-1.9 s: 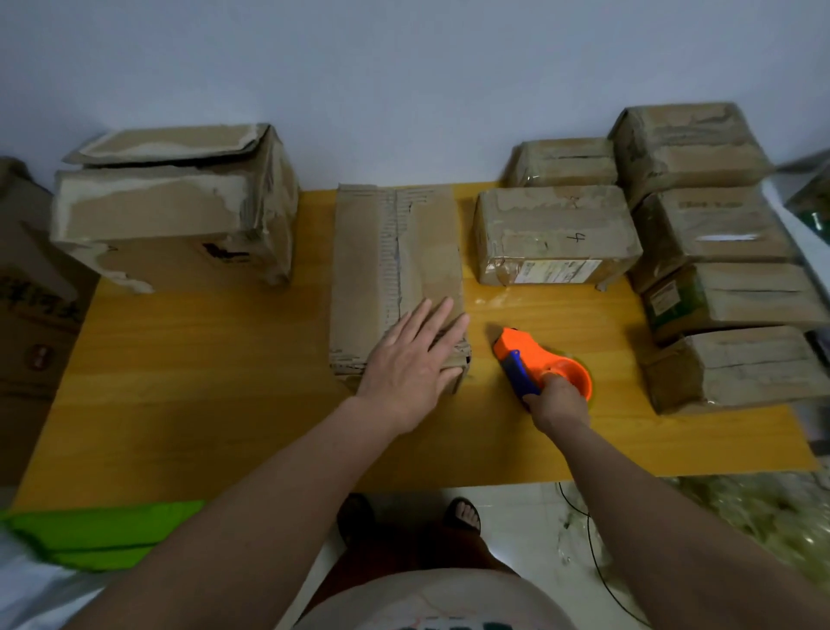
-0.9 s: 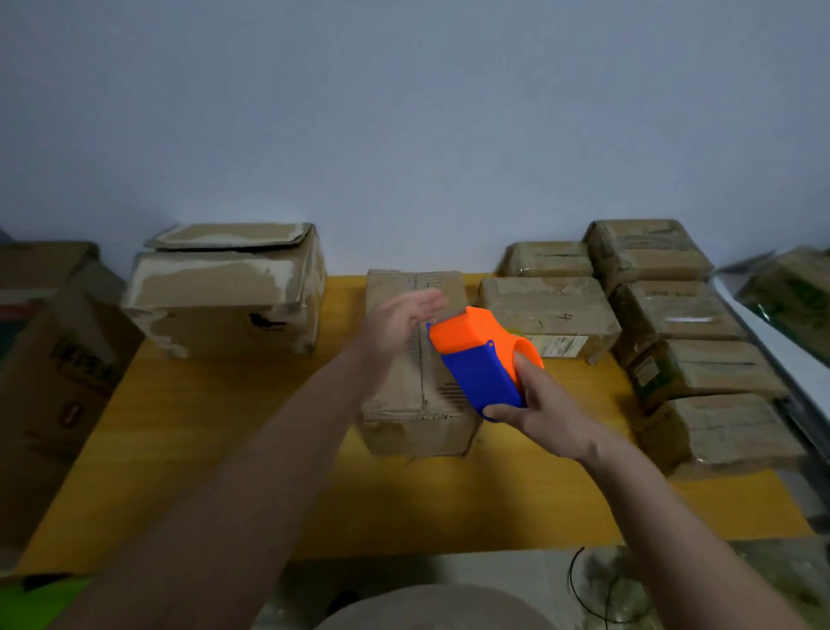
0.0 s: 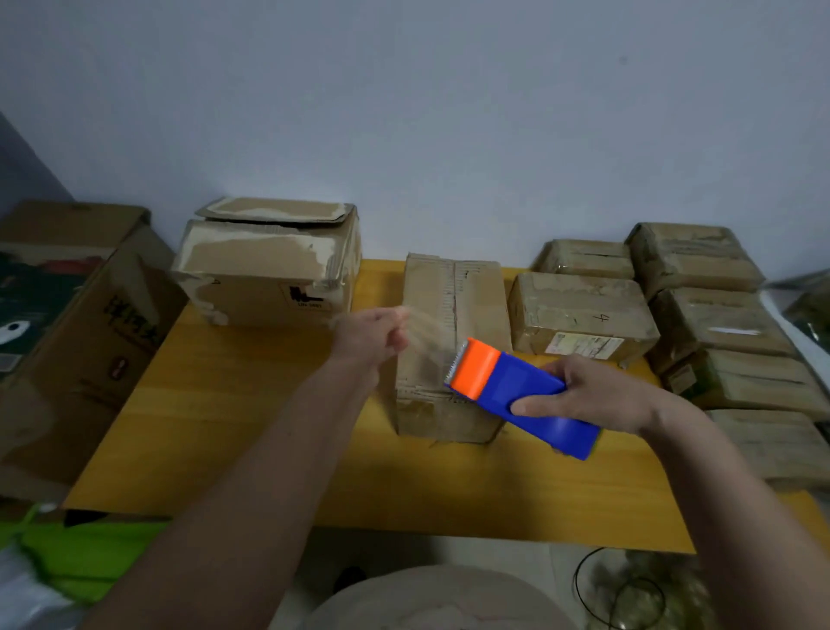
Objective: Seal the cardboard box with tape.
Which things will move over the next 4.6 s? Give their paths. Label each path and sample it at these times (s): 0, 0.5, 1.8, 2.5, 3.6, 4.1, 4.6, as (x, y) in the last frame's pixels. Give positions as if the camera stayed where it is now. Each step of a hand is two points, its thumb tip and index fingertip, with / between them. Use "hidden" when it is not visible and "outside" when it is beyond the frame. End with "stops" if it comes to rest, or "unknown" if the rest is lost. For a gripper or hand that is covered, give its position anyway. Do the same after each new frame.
orange and blue tape dispenser: (521, 395) (531, 401) (514, 390) (528, 394) (616, 401) (611, 411) (653, 417)
left hand: (405, 316)/(411, 318) (390, 371)/(389, 377) (387, 373)/(394, 397) (413, 442)/(421, 369) (479, 462)/(490, 379) (537, 440)/(506, 374) (534, 430)/(502, 366)
right hand: (509, 407)/(518, 407) (493, 388)/(526, 406) (473, 384)/(510, 385) (491, 390)/(529, 396) (582, 394)/(603, 405) (579, 407)/(594, 418) (621, 410)/(637, 428)

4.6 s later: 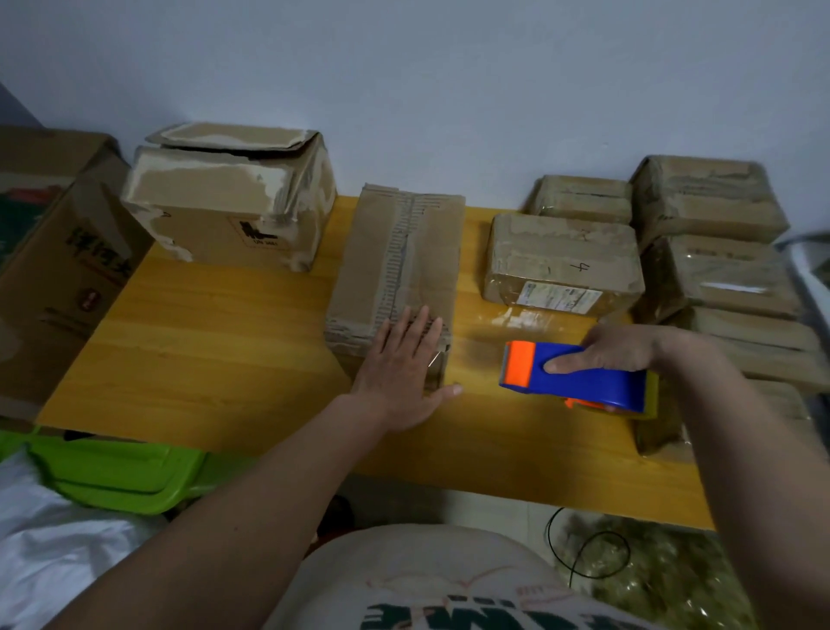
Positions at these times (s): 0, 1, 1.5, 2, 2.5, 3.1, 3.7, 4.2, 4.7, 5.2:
orange and blue tape dispenser: (576, 377) (538, 372) (536, 394) (506, 390) stops
long brown cardboard box with torn center seam: (397, 281) (391, 278) (389, 275) (377, 264) (352, 268) (310, 315) (297, 325) (288, 331) (294, 327) (286, 324)
left hand: (458, 383)/(436, 314) (461, 349)/(429, 289) (389, 340)/(394, 295) (386, 336)/(382, 288) (379, 390)/(393, 311) (394, 392)/(388, 299) (386, 380)/(375, 293) (384, 369)/(364, 287) (373, 370)/(364, 293) (381, 316)/(397, 278)
right hand: (544, 367)/(573, 388) (517, 374)/(544, 377) (494, 344)/(483, 348) (452, 313)/(453, 301) (445, 278)/(431, 302) (424, 277)/(441, 264) (400, 304)/(417, 287) (415, 314)/(387, 317) (434, 343)/(403, 340) (400, 303)/(396, 313)

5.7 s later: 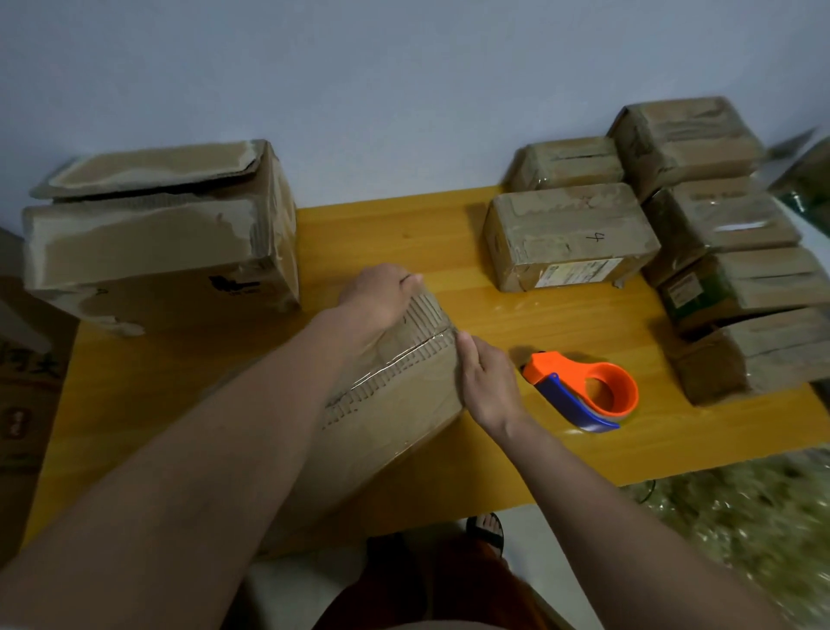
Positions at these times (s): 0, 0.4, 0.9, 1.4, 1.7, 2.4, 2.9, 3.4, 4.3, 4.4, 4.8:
orange and blue tape dispenser: (581, 390) (581, 390) (581, 390) (581, 390) (581, 390) (581, 390) (586, 383) (580, 382) (547, 344) (550, 356) (531, 378)
long brown cardboard box with torn center seam: (363, 403) (375, 426) (389, 416) (420, 378) (405, 332) (411, 319) (413, 316) (411, 324) stops
left hand: (417, 274)/(404, 298) (374, 280)/(369, 281) (366, 548)/(329, 385) (431, 517)/(371, 370) (448, 440)/(379, 333) (420, 408)/(415, 322) (512, 416)/(499, 411) (527, 449)/(500, 413) (460, 295)/(493, 283) (458, 286)/(484, 290) (441, 313)/(446, 316)
right hand: (463, 331)/(445, 356) (473, 294)/(471, 302) (448, 339)/(464, 311) (453, 364)/(469, 325) (436, 362)/(444, 307) (496, 394)/(465, 328) (566, 397)/(585, 375) (573, 404)/(584, 396) (569, 382)/(550, 358) (568, 398)/(550, 370) (539, 415)/(524, 396)

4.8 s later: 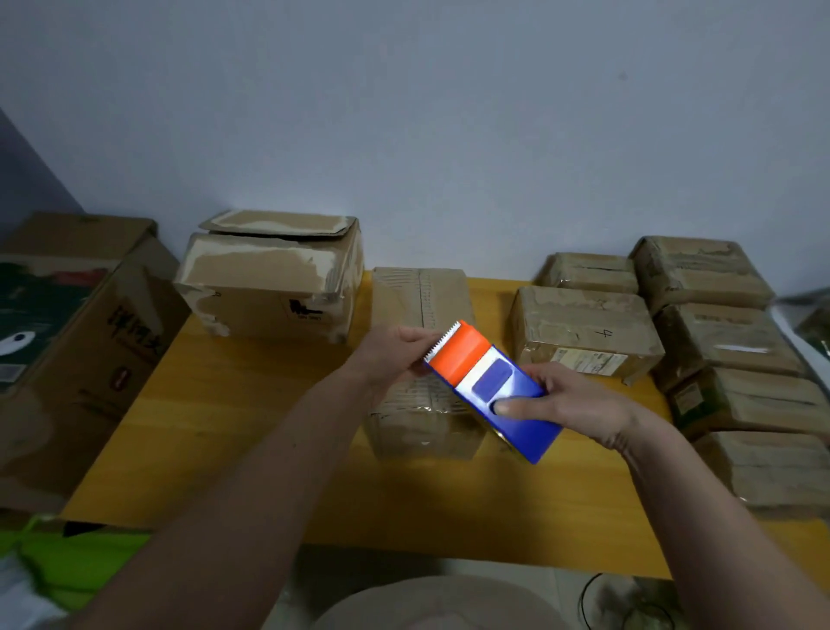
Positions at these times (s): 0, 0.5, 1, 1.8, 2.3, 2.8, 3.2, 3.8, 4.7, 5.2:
orange and blue tape dispenser: (493, 390) (483, 419) (477, 423) (445, 404) (445, 403) (501, 400) (509, 407) (561, 409) (592, 416) (590, 423)
left hand: (443, 339)/(446, 343) (404, 373)/(404, 376) (369, 403)/(368, 405) (361, 405)/(358, 414) (362, 448)/(362, 381) (357, 451)/(383, 388) (379, 441)/(391, 374) (405, 446)/(426, 386) (452, 445)/(471, 384) (471, 459)/(473, 388)
right hand: (490, 410)/(489, 407) (471, 406)/(485, 416) (446, 413)/(477, 420) (407, 400)/(435, 387) (407, 402)/(431, 389) (457, 402)/(503, 403) (470, 408)/(509, 411) (524, 411)/(558, 412) (564, 418)/(585, 421) (552, 420)/(582, 423)

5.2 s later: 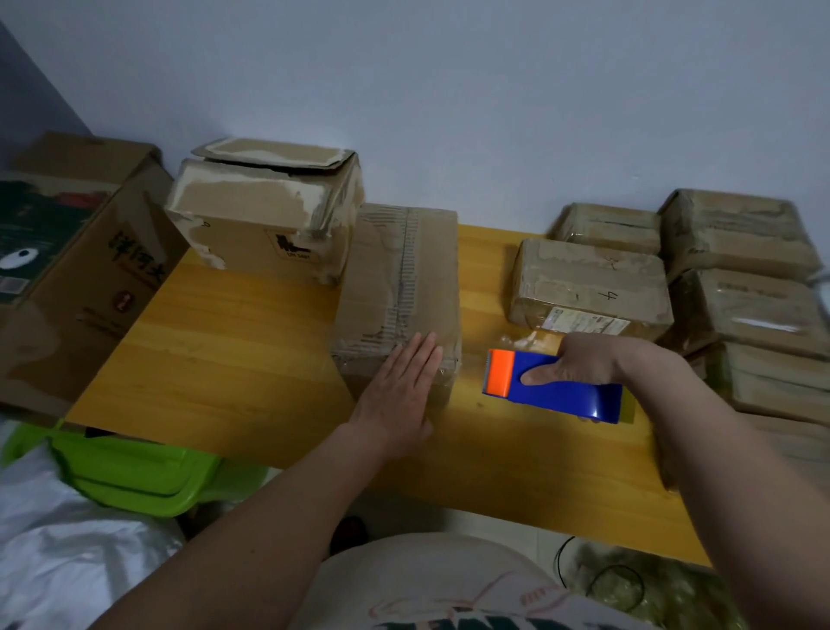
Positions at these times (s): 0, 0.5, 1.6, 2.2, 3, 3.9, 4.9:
orange and blue tape dispenser: (555, 384) (524, 384) (523, 416) stops
long brown cardboard box with torn center seam: (399, 299) (398, 302) (391, 288) (385, 286) (340, 313) (328, 315) (326, 321)
left hand: (429, 408)/(439, 338) (431, 418)/(441, 342) (372, 400)/(376, 333) (359, 414)/(369, 333) (414, 400)/(419, 310) (421, 383)/(401, 299) (427, 372)/(398, 295)
right hand: (515, 377)/(552, 385) (491, 375)/(530, 377) (365, 387)/(384, 349) (432, 348)/(459, 323) (441, 311)/(462, 290) (437, 272)/(466, 261) (425, 323)/(431, 336)

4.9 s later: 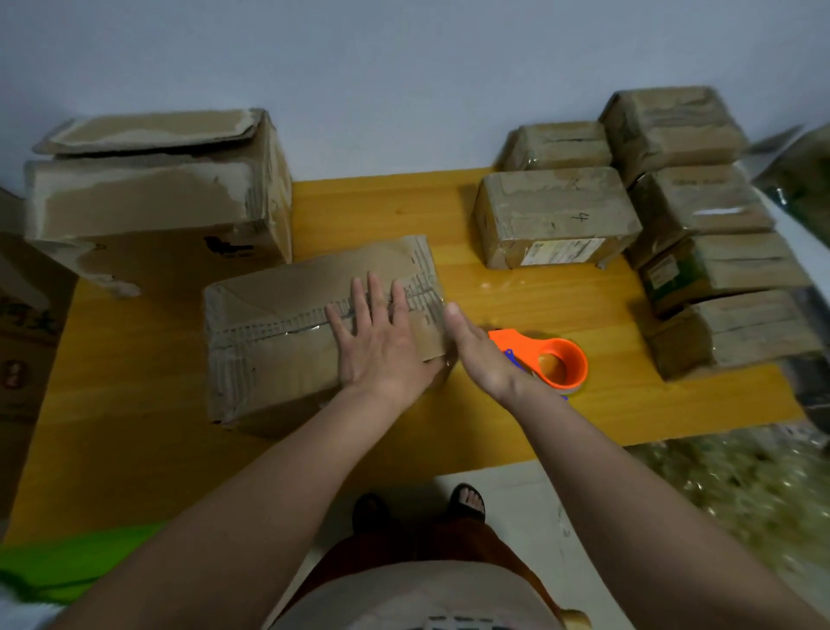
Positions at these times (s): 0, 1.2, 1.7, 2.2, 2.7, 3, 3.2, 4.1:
long brown cardboard box with torn center seam: (327, 331) (324, 328) (331, 327) (331, 329) (324, 338) (323, 339) (331, 334) (378, 183)
left hand: (451, 351)/(394, 276) (403, 366)/(398, 288) (403, 365)/(398, 289) (403, 369)/(404, 294) (407, 379)/(405, 299) (228, 383)/(179, 365) (232, 381)/(219, 352) (342, 261)/(341, 183)
right hand: (441, 301)/(436, 310) (455, 306)/(439, 294) (431, 349)/(429, 290) (452, 366)/(454, 299) (467, 349)/(477, 343) (439, 312)/(445, 293) (443, 325)/(457, 301) (437, 215)/(432, 175)

